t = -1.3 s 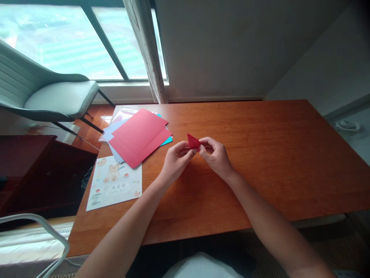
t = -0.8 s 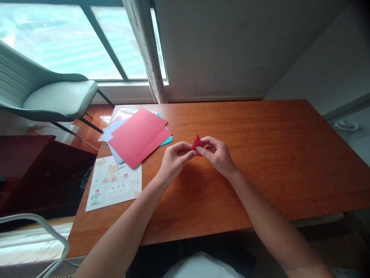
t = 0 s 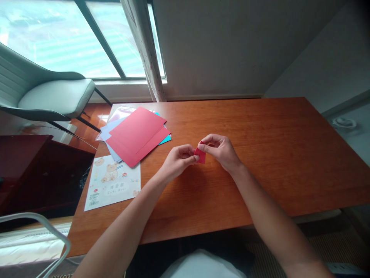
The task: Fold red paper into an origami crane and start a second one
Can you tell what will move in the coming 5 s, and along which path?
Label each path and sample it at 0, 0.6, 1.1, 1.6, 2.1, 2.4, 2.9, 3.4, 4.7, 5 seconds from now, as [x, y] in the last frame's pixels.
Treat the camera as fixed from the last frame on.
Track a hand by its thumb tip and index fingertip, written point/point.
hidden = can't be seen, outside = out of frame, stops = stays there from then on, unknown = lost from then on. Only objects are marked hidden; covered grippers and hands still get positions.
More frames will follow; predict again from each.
red origami crane: [200, 154] [203, 156] [196, 148] [199, 152] [200, 153] [202, 156] [195, 143] [189, 141] [192, 145] [190, 146]
left hand: [204, 159]/[199, 159] [207, 160]/[203, 160] [202, 152]/[198, 155] [206, 157]/[202, 160] [203, 153]/[203, 162] [204, 154]/[201, 167] [193, 146]/[189, 152] [190, 143]/[191, 141] [192, 152]/[192, 142] [189, 150]/[191, 145]
right hand: [198, 147]/[201, 147] [201, 142]/[205, 148] [194, 148]/[196, 150] [199, 142]/[201, 148] [200, 140]/[201, 149] [201, 140]/[206, 151] [201, 138]/[200, 141] [197, 151]/[190, 145] [197, 150]/[191, 144] [195, 149]/[190, 148]

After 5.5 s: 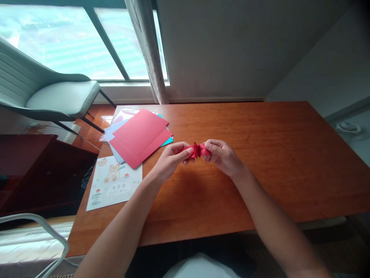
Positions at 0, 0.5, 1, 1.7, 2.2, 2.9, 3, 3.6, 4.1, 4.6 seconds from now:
red origami crane: [197, 151] [197, 148] [196, 143] [194, 142] [195, 143] [195, 142] [194, 141] [196, 146] [197, 147] [197, 143]
left hand: [195, 150]/[193, 157] [191, 147]/[185, 157] [185, 143]/[183, 153] [179, 138]/[180, 149] [180, 136]/[181, 149] [176, 134]/[181, 147] [183, 137]/[186, 148] [195, 147]/[192, 150] [191, 146]/[189, 148] [183, 142]/[187, 144]
right hand: [206, 145]/[207, 154] [205, 144]/[207, 153] [211, 140]/[209, 151] [211, 137]/[211, 149] [212, 137]/[209, 145] [210, 135]/[203, 140] [208, 137]/[204, 142] [199, 145]/[200, 149] [207, 143]/[208, 146] [211, 138]/[208, 146]

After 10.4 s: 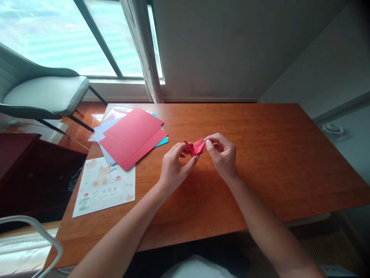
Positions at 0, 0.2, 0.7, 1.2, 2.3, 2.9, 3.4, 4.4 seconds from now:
red origami crane: [196, 148] [196, 148] [196, 150] [197, 150] [196, 163] [195, 166] [196, 166] [196, 170]
left hand: [197, 156]/[195, 152] [198, 156]/[195, 152] [200, 155]/[199, 151] [197, 151]/[199, 146] [197, 159]/[197, 162] [199, 162]/[197, 164] [199, 162]/[196, 165] [200, 166]/[199, 165]
right hand: [207, 141]/[205, 144] [206, 143]/[206, 144] [206, 146]/[206, 147] [205, 145]/[205, 144] [200, 154]/[197, 156] [199, 158]/[197, 159] [198, 158]/[197, 158] [200, 163]/[199, 165]

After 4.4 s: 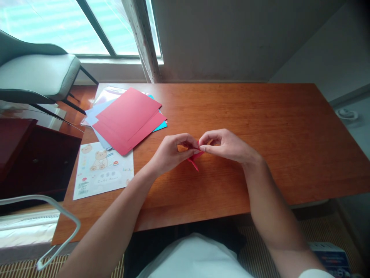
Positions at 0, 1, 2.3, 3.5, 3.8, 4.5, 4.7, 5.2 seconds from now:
red origami crane: [195, 156] [195, 151] [195, 145] [195, 147] [197, 147] [198, 147] stops
left hand: [200, 151]/[199, 151] [198, 146]/[197, 146] [193, 139]/[195, 137] [190, 139]/[194, 140] [190, 138]/[194, 139] [191, 138]/[194, 139] [192, 137]/[195, 139] [193, 135]/[191, 141]
right hand: [200, 148]/[199, 150] [198, 143]/[198, 143] [194, 139]/[197, 133] [193, 143]/[194, 138] [193, 141]/[194, 137] [194, 138]/[195, 138] stops

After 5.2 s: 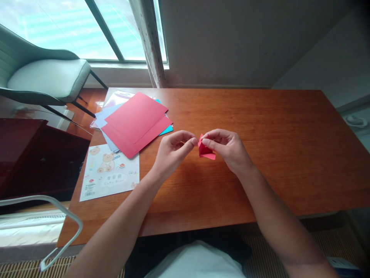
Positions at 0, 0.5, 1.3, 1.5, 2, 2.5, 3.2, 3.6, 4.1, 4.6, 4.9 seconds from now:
red origami crane: [205, 149] [205, 152] [207, 152] [207, 152] [205, 152] [206, 152] [204, 147] [209, 137] [199, 125] [195, 118] [202, 123]
left hand: [200, 140]/[198, 146] [202, 147]/[200, 153] [199, 147]/[200, 150] [199, 148]/[201, 150] [196, 148]/[200, 150] [197, 149]/[200, 150] [202, 145]/[198, 140] [208, 149]/[200, 135] [200, 135]/[192, 129] [194, 129]/[186, 131] [199, 135]/[192, 133]
right hand: [202, 142]/[204, 141] [201, 150]/[200, 149] [203, 148]/[203, 148] [203, 147]/[203, 147] [203, 146]/[202, 146] [202, 145]/[204, 151] [202, 140]/[203, 142] [211, 129]/[209, 128] [216, 123]/[214, 121] [198, 140]/[205, 133] [211, 127]/[208, 127]

